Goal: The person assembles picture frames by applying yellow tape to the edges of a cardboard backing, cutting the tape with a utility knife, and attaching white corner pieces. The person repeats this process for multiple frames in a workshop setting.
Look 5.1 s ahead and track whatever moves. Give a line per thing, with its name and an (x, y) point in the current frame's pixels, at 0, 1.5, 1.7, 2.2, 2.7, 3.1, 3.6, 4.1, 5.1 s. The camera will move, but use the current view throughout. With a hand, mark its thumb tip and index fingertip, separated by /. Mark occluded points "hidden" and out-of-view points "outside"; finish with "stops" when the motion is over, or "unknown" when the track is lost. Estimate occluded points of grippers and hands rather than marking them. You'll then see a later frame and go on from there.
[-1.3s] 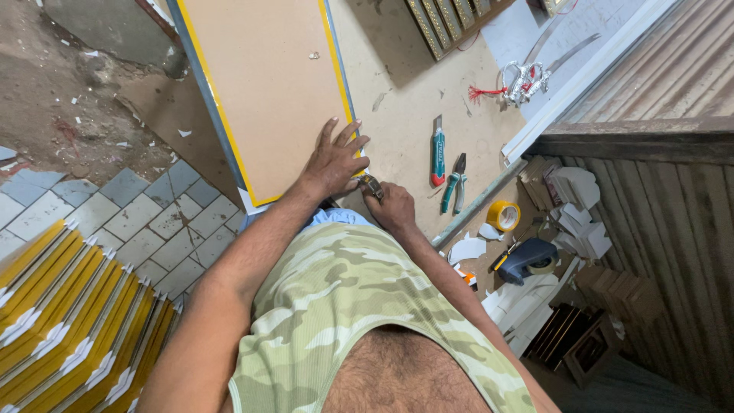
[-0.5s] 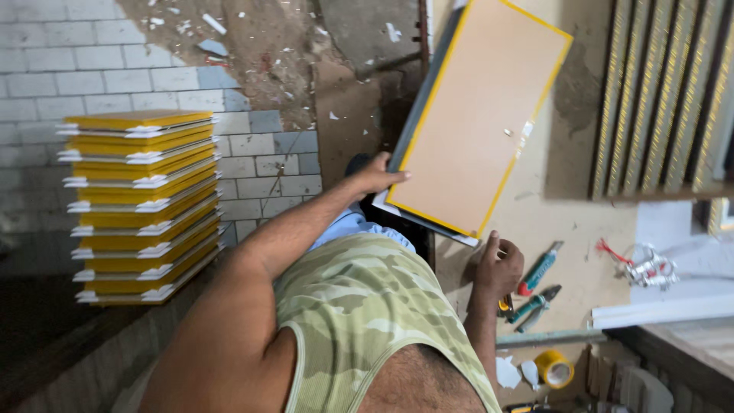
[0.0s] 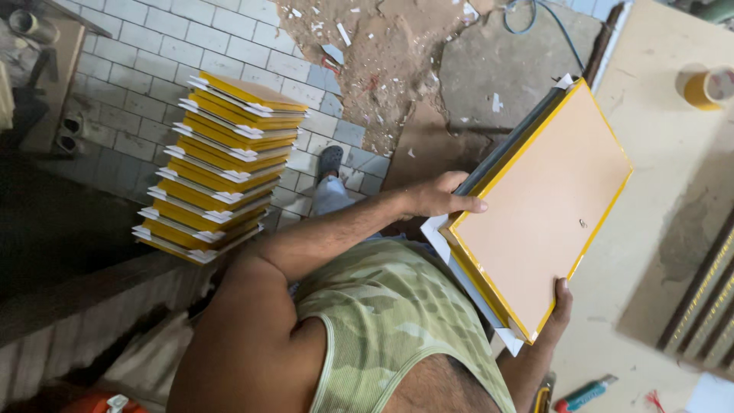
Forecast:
picture frame with yellow tape and white corners: (533, 212) (277, 111) (279, 107) (274, 95) (275, 79) (304, 58) stops
yellow tape roll: (709, 88) (709, 88) (709, 88) (709, 88) (709, 88) (709, 88) (709, 88) outside outside
left hand: (484, 209)/(479, 199) (290, 139)/(272, 146) (290, 135)/(274, 146) (286, 124)/(272, 133) (292, 120)/(284, 128) (345, 112)/(342, 110) (489, 87)/(496, 73) (671, 33)/outside (676, 277)/(720, 279)
right hand: (566, 286)/(549, 270) (486, 301)/(496, 295) (492, 343)/(506, 345) (487, 321)/(493, 324) (450, 278)/(459, 277) (430, 272)/(438, 272) (463, 284)/(474, 285) (519, 297)/(527, 301) (708, 310)/(731, 323)

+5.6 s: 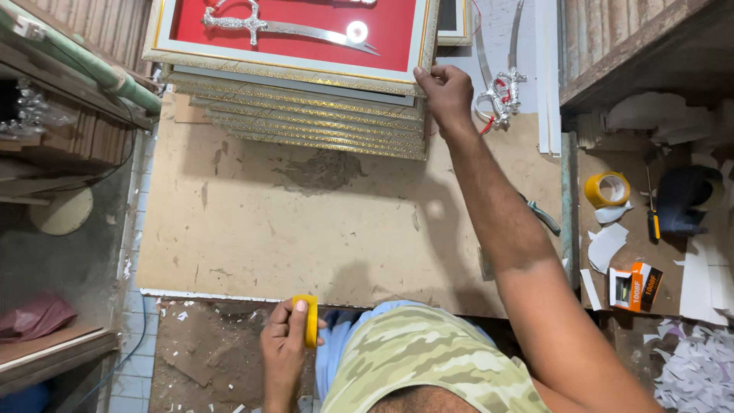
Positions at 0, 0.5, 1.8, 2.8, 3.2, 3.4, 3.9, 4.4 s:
red-lined dagger frame with cardboard backing: (292, 25) (367, 98) (274, 246) (239, 271) stops
yellow tape roll: (304, 320) (314, 354) (252, 384) (253, 346) (269, 336) (272, 352) (286, 344) (283, 346)
left hand: (300, 304)/(311, 304) (301, 343)/(306, 341) (288, 353)/(295, 348) (312, 322)/(313, 312) (321, 323)/(319, 310) (323, 336)/(323, 330) (323, 327)/(322, 329) (320, 325)/(322, 327)
right hand: (416, 69)/(428, 70) (446, 164)/(439, 158) (351, 280)/(330, 289) (314, 316)/(312, 309) (327, 299)/(330, 294) (347, 244)/(350, 241) (342, 233)/(347, 229) (343, 233)/(347, 230)

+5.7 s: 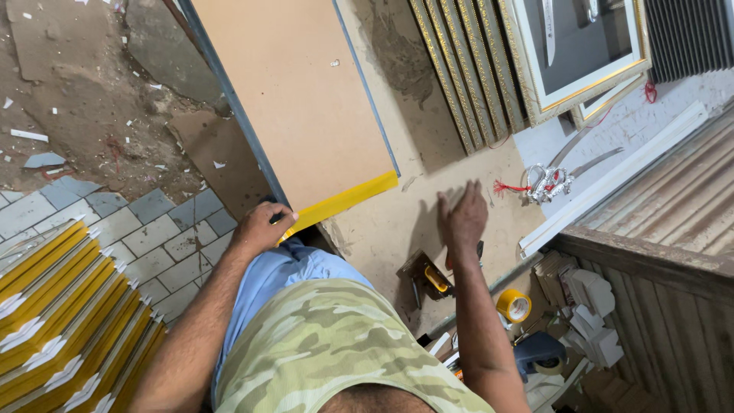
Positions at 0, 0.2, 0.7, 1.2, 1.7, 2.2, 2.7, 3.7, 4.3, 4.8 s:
red-lined dagger frame with cardboard backing: (289, 98) (289, 98) (289, 98) (289, 98) (289, 98) (289, 98) (297, 118) (311, 123) (346, 175) (346, 175)
yellow tape roll: (279, 224) (282, 222) (292, 219) (293, 220) (269, 200) (278, 182) (278, 185) (328, 209) (376, 232) (363, 243)
teal and red utility knife: (458, 230) (459, 228) (336, 217) (323, 220) (353, 148) (437, 212) stops
left hand: (294, 217)/(288, 217) (295, 216)/(290, 217) (302, 213)/(299, 212) (299, 212)/(298, 210) (283, 205)/(271, 193) (313, 221)/(302, 189) (297, 211)/(300, 191) (349, 241)/(350, 211) (378, 254)/(395, 240) (361, 260)/(386, 230)
right hand: (436, 199)/(469, 183) (448, 232)/(468, 227) (323, 229)/(333, 226) (308, 235)/(324, 235) (336, 168)/(348, 150) (337, 209)/(315, 197) (342, 208)/(335, 190) (378, 215)/(383, 206) (376, 245)/(385, 231) (384, 266)/(384, 266)

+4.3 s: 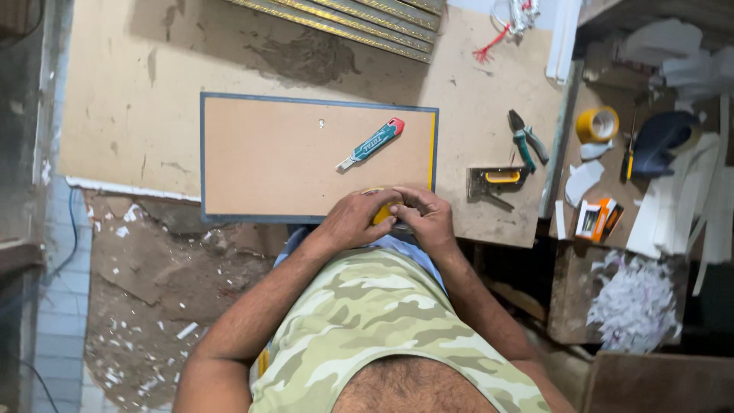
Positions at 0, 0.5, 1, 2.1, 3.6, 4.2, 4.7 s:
yellow tape roll: (378, 206) (379, 222) (239, 244) (248, 231) (260, 219) (269, 227) (277, 227)
teal and red utility knife: (372, 145) (372, 145) (372, 145) (372, 145) (372, 145) (372, 162) (301, 230)
left hand: (394, 222)/(399, 199) (388, 235)/(392, 193) (253, 249)/(248, 243) (267, 225)/(259, 226) (277, 215)/(271, 214) (285, 223)/(278, 221) (288, 221)/(286, 217)
right hand: (396, 210)/(394, 192) (426, 215)/(426, 215) (474, 213)/(476, 212) (472, 210)/(474, 210) (445, 224)/(477, 194) (372, 179)/(377, 169) (297, 245)/(308, 240)

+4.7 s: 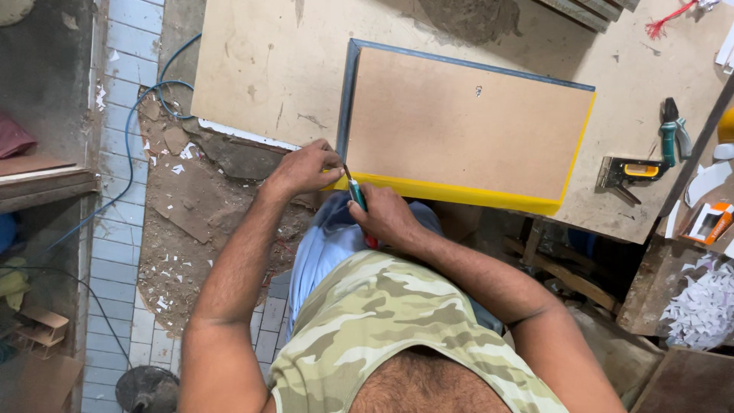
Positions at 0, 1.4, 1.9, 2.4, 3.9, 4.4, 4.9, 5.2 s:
red-lined dagger frame with cardboard backing: (464, 128) (464, 128) (464, 128) (464, 128) (464, 128) (416, 131) (361, 144) (361, 144)
yellow tape roll: (329, 178) (338, 121) (309, 99) (289, 95) (322, 102) (286, 185) (298, 187) (317, 181)
teal and red utility knife: (360, 204) (415, 74) stops
left hand: (341, 174)/(338, 167) (368, 166)/(359, 132) (322, 129)/(327, 109) (308, 128)/(307, 97) (346, 135)/(331, 100) (292, 177)/(281, 166) (307, 183)/(290, 167) (333, 176)/(315, 160)
right hand: (349, 204)/(360, 198) (383, 169)/(371, 152) (493, 166)/(491, 148) (416, 148)/(413, 127) (400, 168)/(389, 133) (326, 164)/(304, 137) (313, 173)/(318, 164) (340, 72)/(351, 68)

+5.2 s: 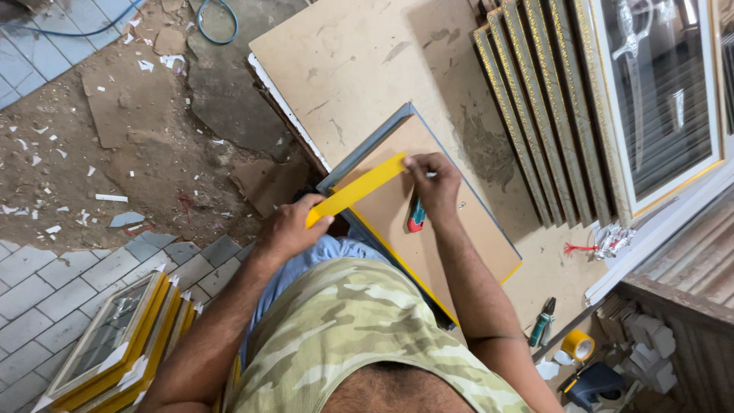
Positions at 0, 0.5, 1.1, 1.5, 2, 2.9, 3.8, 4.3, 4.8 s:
yellow tape roll: (312, 215) (317, 217) (323, 190) (323, 189) (329, 186) (328, 188) (336, 193) (330, 185) (319, 183)
teal and red utility knife: (417, 211) (417, 211) (417, 211) (417, 211) (417, 211) (442, 171) (375, 201) (406, 210) (417, 217)
left hand: (332, 220)/(323, 198) (331, 218)/(323, 215) (342, 188)/(331, 192) (344, 186)/(333, 188) (348, 182)/(339, 186) (351, 178)/(342, 183) (357, 180)/(349, 175) (346, 180)/(340, 171) (342, 190)/(323, 173)
right hand: (401, 164)/(407, 167) (425, 130)/(431, 129) (430, 114)/(435, 112) (432, 113)/(437, 109) (435, 109)/(439, 105) (409, 172)/(461, 148) (373, 209)/(383, 203) (403, 218)/(413, 208) (388, 199)/(377, 182)

